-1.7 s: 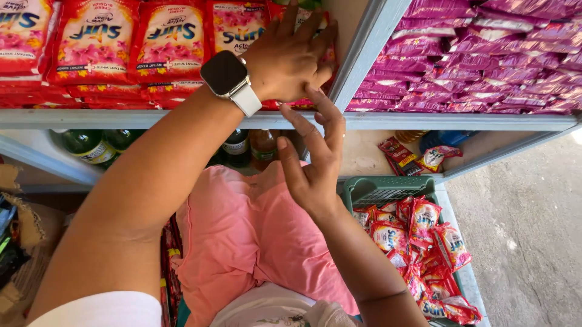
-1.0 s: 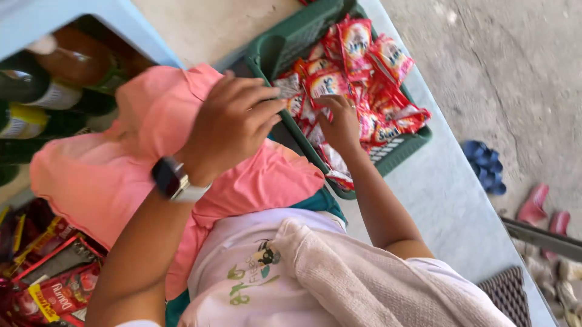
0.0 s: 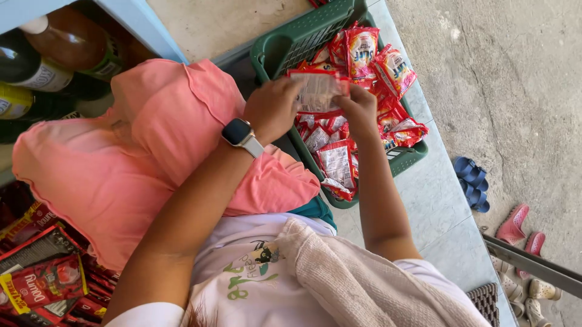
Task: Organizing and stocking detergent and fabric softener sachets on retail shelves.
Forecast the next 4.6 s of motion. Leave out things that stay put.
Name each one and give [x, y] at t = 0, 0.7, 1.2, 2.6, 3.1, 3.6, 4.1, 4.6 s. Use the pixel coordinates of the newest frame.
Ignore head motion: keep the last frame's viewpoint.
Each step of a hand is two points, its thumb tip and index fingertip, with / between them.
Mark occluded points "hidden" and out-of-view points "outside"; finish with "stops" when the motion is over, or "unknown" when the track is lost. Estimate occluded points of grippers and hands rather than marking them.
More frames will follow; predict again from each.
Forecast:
red Surf detergent sachet strip: [316, 93] [117, 164] [21, 272] [140, 177] [134, 226] [160, 206] [158, 217] [146, 208]
right hand: [337, 101]/[337, 88] [279, 146]/[269, 106] [158, 281]/[113, 259] [136, 140]/[109, 109] [144, 169]/[105, 172] [162, 172]/[136, 186] [165, 217]/[151, 205] [157, 222]/[137, 184]

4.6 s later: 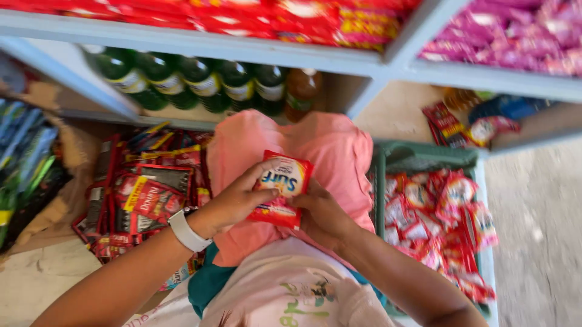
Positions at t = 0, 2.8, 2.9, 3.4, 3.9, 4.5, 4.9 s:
red Surf detergent sachet strip: [456, 197] [456, 197] [456, 197] [456, 197] [458, 189] [444, 196] [400, 190]
left hand: [276, 194]/[284, 164] [282, 88]/[288, 70] [338, 111]/[344, 92] [415, 199]/[424, 194] [381, 194]/[380, 187] [378, 193]/[378, 185] [385, 190]/[388, 181]
right hand: [290, 200]/[287, 170] [351, 185]/[368, 156] [359, 185]/[375, 158] [416, 202]/[422, 192] [451, 207]/[448, 199] [435, 213]/[440, 212] [398, 208]/[399, 204]

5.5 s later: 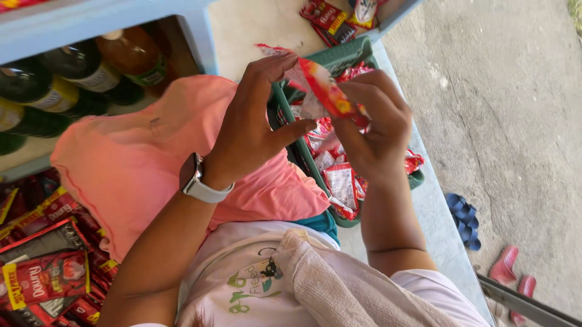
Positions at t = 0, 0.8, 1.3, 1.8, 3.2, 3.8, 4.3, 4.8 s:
red Surf detergent sachet strip: [323, 89] [15, 202] [39, 234] [46, 212] [106, 234] [96, 201] [134, 188] outside
right hand: [345, 108]/[347, 91] [211, 167]/[191, 168] [165, 193]/[136, 196] [162, 193]/[138, 174] [186, 229]/[159, 219] [182, 202]/[155, 187] [184, 191]/[175, 145] outside

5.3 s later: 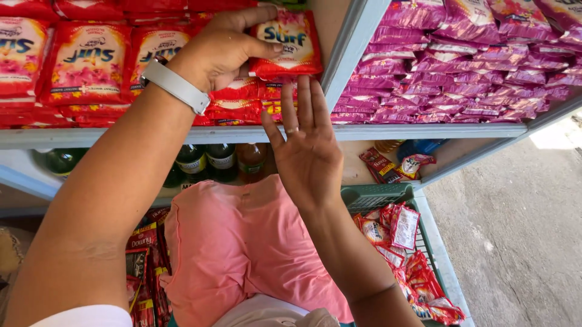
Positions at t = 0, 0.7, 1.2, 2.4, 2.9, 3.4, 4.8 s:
red Surf detergent sachet strip: hidden hidden hidden [356, 229] [388, 219] [253, 288] [278, 246]
left hand: [279, 50]/[282, 13] [292, 62]/[294, 29] [298, 87]/[296, 55] [354, 240]/[356, 233] [389, 212]/[389, 202] unknown
right hand: [303, 137]/[311, 83] [310, 92]/[304, 55] [311, 102]/[302, 91] [366, 236]/[364, 232] [384, 227]/[381, 207] [335, 309]/[320, 297] [312, 231]/[270, 241]

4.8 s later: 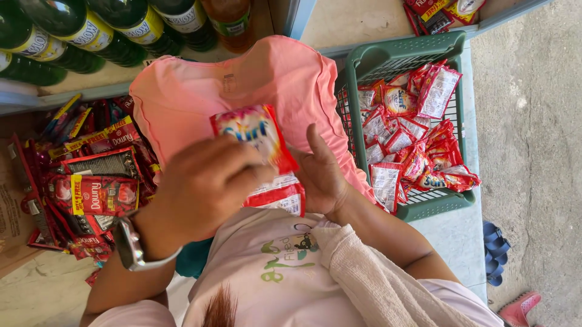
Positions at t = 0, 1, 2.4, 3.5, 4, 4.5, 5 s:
red Surf detergent sachet strip: [257, 154] [249, 168] [292, 140] [243, 156] [228, 117] hidden outside
left hand: [255, 175]/[264, 164] [240, 159]/[222, 113] [274, 227]/[288, 205] [215, 128]/[189, 90] [227, 148]/[215, 85] unknown
right hand: [307, 132]/[250, 143] [278, 157]/[261, 133] [333, 85]/[316, 62] [259, 152]/[248, 138] [242, 142]/[233, 86] unknown

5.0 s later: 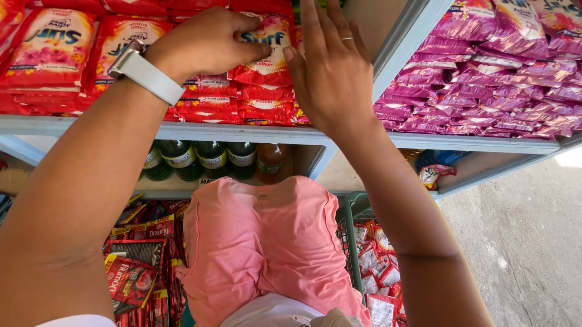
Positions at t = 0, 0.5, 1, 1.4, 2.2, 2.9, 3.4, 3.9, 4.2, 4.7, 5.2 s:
red Surf detergent sachet strip: [264, 45] [275, 69] [289, 78] hidden hidden hidden hidden hidden hidden hidden hidden
red Surf detergent sachet strip: hidden hidden hidden hidden [378, 247] [381, 240] [343, 250] [312, 231] [275, 229] [277, 236] [290, 239]
left hand: [266, 53]/[258, 23] [301, 43]/[298, 37] [307, 81]/[295, 65] [387, 242]/[388, 233] [366, 239]/[363, 235] [384, 232]/[388, 222] outside/[359, 318] [323, 223]/[315, 207] [294, 217]/[288, 202] [293, 202]/[293, 184] [293, 300]/[286, 260]
right hand: [291, 47]/outside [301, 52]/[303, 21] [345, 202]/[344, 184] [362, 256]/[364, 257] [380, 250]/[387, 250] [408, 241]/[400, 247] [333, 244]/[333, 198] [311, 255]/[314, 244] [316, 259]/[316, 239] [273, 283]/[259, 273] [295, 260]/[280, 244]

